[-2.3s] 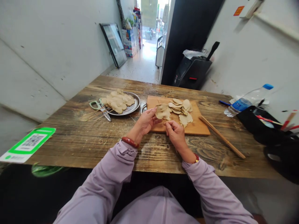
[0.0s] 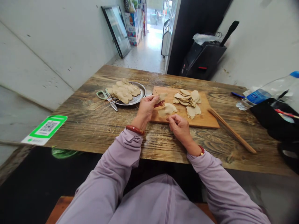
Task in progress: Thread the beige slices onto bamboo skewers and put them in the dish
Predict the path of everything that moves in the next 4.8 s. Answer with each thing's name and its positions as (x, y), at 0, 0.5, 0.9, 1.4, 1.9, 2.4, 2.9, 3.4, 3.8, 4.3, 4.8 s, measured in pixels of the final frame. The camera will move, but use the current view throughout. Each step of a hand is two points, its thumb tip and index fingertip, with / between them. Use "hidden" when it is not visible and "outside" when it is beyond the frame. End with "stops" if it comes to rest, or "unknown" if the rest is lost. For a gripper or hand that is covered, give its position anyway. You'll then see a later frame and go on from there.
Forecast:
bamboo skewer: (165, 109) (166, 105) (168, 105) (167, 105) (172, 103) (189, 102) (195, 101) (195, 101) (195, 101) (195, 101) (187, 103)
beige slice: (168, 110) (170, 110) (171, 108) (170, 109) (173, 106) (191, 104) (197, 102) (196, 103) (195, 103) (196, 103) (189, 108)
beige slice: (161, 98) (168, 102) (170, 102) (170, 104) (173, 100) (189, 98) (195, 96) (196, 96) (196, 96) (196, 96) (186, 100)
beige slice: hidden hidden hidden hidden hidden (170, 107) (170, 107) (170, 107) (173, 107) (170, 103) (165, 98)
left hand: (163, 94)/(162, 98) (169, 100)/(166, 105) (171, 101)/(169, 102) (169, 101)/(167, 102) (165, 97)/(164, 99) (167, 105)/(168, 103) (167, 107)/(167, 104) (168, 108)/(167, 106) (172, 109)/(172, 106) (171, 103)/(170, 104) (164, 100)/(159, 95)
right hand: (168, 117)/(168, 122) (169, 116)/(169, 121) (171, 114)/(170, 119) (170, 113)/(169, 118) (175, 111)/(172, 115) (191, 107)/(188, 111) (199, 104)/(193, 109) (199, 105)/(193, 109) (200, 106)/(192, 109) (198, 105)/(192, 109) (191, 112)/(186, 116)

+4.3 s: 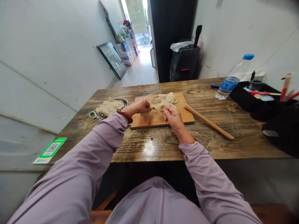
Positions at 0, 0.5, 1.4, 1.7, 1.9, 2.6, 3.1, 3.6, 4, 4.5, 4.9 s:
bamboo skewer: (159, 105) (151, 109) (148, 122) stops
beige slice: (161, 106) (154, 112) (153, 126) stops
beige slice: (158, 101) (150, 106) (149, 121) stops
beige slice: (145, 111) (138, 108) (135, 108) (134, 108) (134, 107) (135, 107) (136, 108) stops
left hand: (147, 111)/(146, 111) (137, 110)/(133, 107) (133, 109)/(130, 108) (132, 108)/(130, 107) (132, 108)/(130, 107) (135, 108)/(133, 107) (134, 109)/(132, 109) (134, 109)/(133, 109) (134, 108)/(132, 109) (134, 109)/(133, 108) (135, 110)/(135, 109)
right hand: (160, 108)/(161, 112) (154, 115)/(155, 119) (155, 131)/(154, 134) stops

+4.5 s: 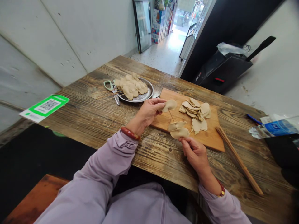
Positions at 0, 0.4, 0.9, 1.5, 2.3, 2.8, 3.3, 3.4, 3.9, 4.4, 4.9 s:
bamboo skewer: (175, 126) (175, 126) (175, 126) (175, 127) (175, 127) (177, 124) (172, 122) stops
beige slice: (180, 133) (180, 133) (179, 133) (179, 134) (179, 133) (180, 131) (175, 128) (174, 128) (172, 126) stops
beige slice: (177, 126) (176, 126) (177, 126) (176, 126) (176, 126) (177, 124) (172, 121) (171, 121) (170, 120) stops
left hand: (168, 105)/(167, 103) (170, 106)/(170, 105) (170, 107)/(170, 105) (168, 107)/(170, 106) (169, 108)/(173, 107) (170, 99)/(170, 105) (169, 100)/(166, 104) (169, 100)/(166, 104) (172, 102)/(168, 106) (174, 105)/(169, 109) (175, 107)/(170, 111)

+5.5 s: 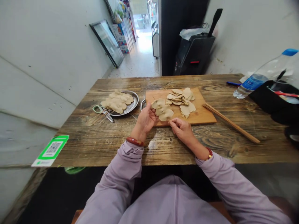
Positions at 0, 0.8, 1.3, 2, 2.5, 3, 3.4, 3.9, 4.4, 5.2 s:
bamboo skewer: (163, 112) (210, 92) (205, 91) (204, 91) (171, 110) (163, 116) (185, 101) (199, 94) (174, 108) (161, 119)
beige slice: (166, 115) (207, 97) (203, 98) (203, 98) (174, 114) (167, 118) (189, 107) (199, 99) (177, 112) (166, 123)
beige slice: (162, 110) (210, 89) (204, 89) (203, 90) (169, 108) (162, 114) (184, 101) (198, 91) (172, 106) (160, 118)
beige slice: (159, 104) (212, 79) (206, 80) (205, 81) (164, 101) (156, 109) (181, 92) (199, 83) (166, 99) (155, 112)
beige slice: hidden hidden hidden (178, 90) (150, 105) (156, 110) (160, 114) (160, 114) (160, 114) hidden
beige slice: hidden hidden hidden hidden hidden hidden (170, 96) (172, 88) (154, 104) (144, 104)
left hand: (151, 102)/(160, 100) (170, 107)/(170, 107) (171, 93)/(172, 90) (181, 88)/(181, 91) (152, 107)/(148, 104) (155, 108)/(153, 107) (166, 98)/(168, 96) (170, 88)/(173, 88) (152, 104)/(150, 102) (144, 104)/(142, 103)
right hand: (169, 123)/(169, 127) (207, 106)/(199, 107) (204, 107)/(197, 109) (203, 107)/(196, 109) (179, 121)/(178, 125) (173, 125)/(173, 129) (188, 112)/(184, 115) (199, 107)/(194, 110) (180, 118)/(179, 122) (171, 130)/(170, 133)

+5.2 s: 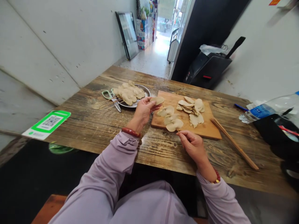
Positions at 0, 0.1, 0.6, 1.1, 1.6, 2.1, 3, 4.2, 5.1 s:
beige slice: (157, 101) (158, 101) (158, 101) (158, 101) (159, 101) (162, 102) (162, 104) stops
left hand: (157, 101)/(155, 99) (158, 102)/(155, 100) (159, 101)/(154, 99) (159, 101)/(154, 99) (161, 101)/(157, 101) (163, 103)/(158, 103) (160, 102)/(157, 104) (162, 103)/(160, 105) (162, 104)/(161, 106)

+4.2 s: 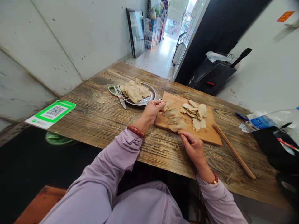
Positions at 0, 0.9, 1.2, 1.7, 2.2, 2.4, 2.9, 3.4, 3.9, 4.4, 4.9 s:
bamboo skewer: (173, 119) (173, 119) (174, 117) (170, 118) (172, 112) (175, 108) (169, 108) (170, 108) (171, 108) (166, 111) (167, 111)
beige slice: (178, 126) (177, 125) (177, 124) (173, 124) (174, 118) (176, 113) (171, 114) (173, 114) (173, 115) (170, 118) (169, 118)
beige slice: (174, 119) (173, 119) (174, 117) (170, 117) (173, 111) (176, 106) (171, 106) (171, 106) (172, 107) (167, 111) (166, 111)
beige slice: (171, 113) (171, 112) (172, 110) (169, 110) (171, 104) (176, 100) (169, 99) (169, 99) (170, 100) (166, 103) (165, 103)
beige slice: (169, 105) (170, 105) (170, 103) (167, 103) (170, 97) (176, 93) (169, 92) (170, 92) (171, 93) (164, 95) (163, 96)
left hand: (169, 104)/(166, 106) (169, 105)/(167, 107) (167, 97)/(168, 102) (169, 103)/(168, 103) (163, 95)/(168, 101) (172, 102)/(174, 106) (173, 104)/(171, 106) (176, 106)/(172, 109) (177, 107)/(172, 111) (166, 96)/(165, 99) (168, 99)/(163, 102)
right hand: (182, 136)/(178, 134) (180, 135)/(176, 135) (181, 134)/(176, 134) (174, 133)/(171, 133) (176, 127)/(172, 127) (176, 122)/(172, 122) (171, 121)/(167, 121) (170, 121)/(167, 125) (171, 121)/(168, 125) (168, 123)/(166, 127) (167, 124)/(165, 128)

